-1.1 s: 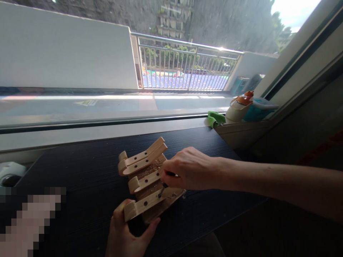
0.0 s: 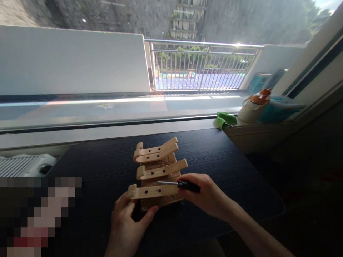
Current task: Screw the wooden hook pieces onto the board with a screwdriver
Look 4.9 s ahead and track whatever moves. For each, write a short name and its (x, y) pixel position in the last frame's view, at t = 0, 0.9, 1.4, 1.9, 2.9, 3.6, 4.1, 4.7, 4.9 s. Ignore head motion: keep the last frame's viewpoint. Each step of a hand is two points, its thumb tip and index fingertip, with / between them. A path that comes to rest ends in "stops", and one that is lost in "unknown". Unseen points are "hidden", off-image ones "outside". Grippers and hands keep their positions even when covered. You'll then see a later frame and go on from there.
black-handled screwdriver: (181, 185) (181, 159) (183, 165) (167, 179) (164, 180) (162, 183) hidden hidden hidden
left hand: (154, 205)/(142, 194) (143, 193)/(129, 174) (148, 192)/(134, 174) (151, 192)/(143, 185) (158, 200)/(147, 185) (157, 201)/(147, 186) stops
right hand: (180, 187)/(176, 182) (183, 166)/(177, 156) (187, 167)/(182, 162) (175, 176)/(179, 179) (169, 178)/(175, 183) (167, 181)/(171, 184) (163, 180)/(168, 184) (169, 182)/(175, 185) (171, 183)/(178, 186)

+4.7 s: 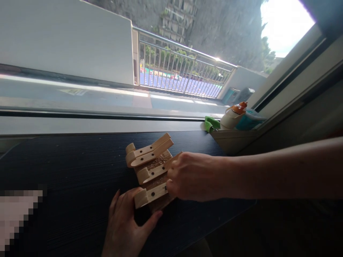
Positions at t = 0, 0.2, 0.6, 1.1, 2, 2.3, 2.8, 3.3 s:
black-handled screwdriver: hidden hidden (174, 180) (167, 185) (167, 185) (177, 178) (165, 187) (173, 180)
right hand: (176, 185)/(181, 188) (176, 187)/(182, 189) (176, 185)/(175, 186) (176, 187)/(181, 193) (176, 183)/(179, 186) (177, 180)/(179, 183) (174, 187)/(178, 189) (175, 182)/(176, 180)

